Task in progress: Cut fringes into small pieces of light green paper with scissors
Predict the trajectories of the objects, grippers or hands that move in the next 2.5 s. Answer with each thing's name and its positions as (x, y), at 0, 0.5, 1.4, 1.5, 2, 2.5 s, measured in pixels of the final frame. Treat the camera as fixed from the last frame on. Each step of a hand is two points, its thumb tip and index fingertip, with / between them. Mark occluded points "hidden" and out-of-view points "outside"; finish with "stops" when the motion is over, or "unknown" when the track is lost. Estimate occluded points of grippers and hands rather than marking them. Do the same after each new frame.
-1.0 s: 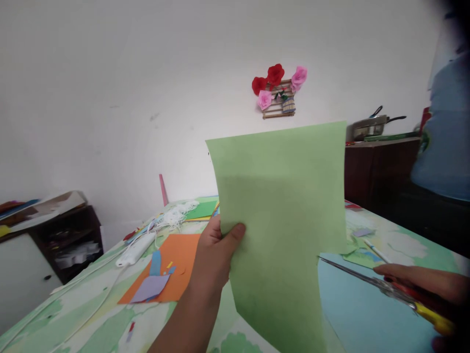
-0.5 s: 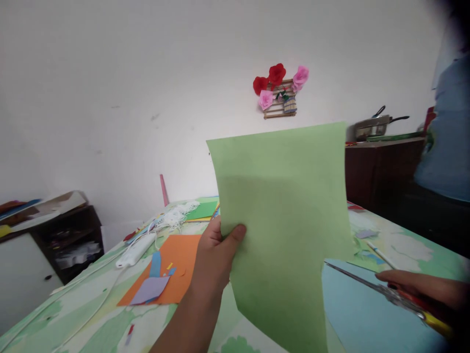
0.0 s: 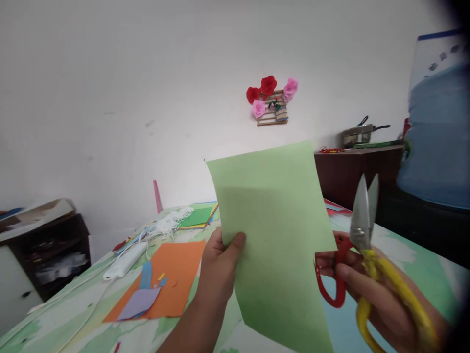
light green paper sheet: (275, 240) (279, 242) (283, 245) (284, 246) (283, 246) (287, 249)
scissors with red and yellow handles: (363, 253) (347, 252) (354, 253) (353, 254) (353, 254) (358, 254)
left hand: (246, 231)/(240, 228) (247, 233)/(243, 232) (248, 238)/(246, 237) (248, 238)/(247, 238) (249, 239)/(248, 242) (254, 244)/(254, 245)
right hand: (336, 264)/(333, 244) (315, 257)/(322, 274) (322, 267)/(333, 282) (323, 265)/(333, 284) (322, 262)/(333, 277) (327, 263)/(339, 279)

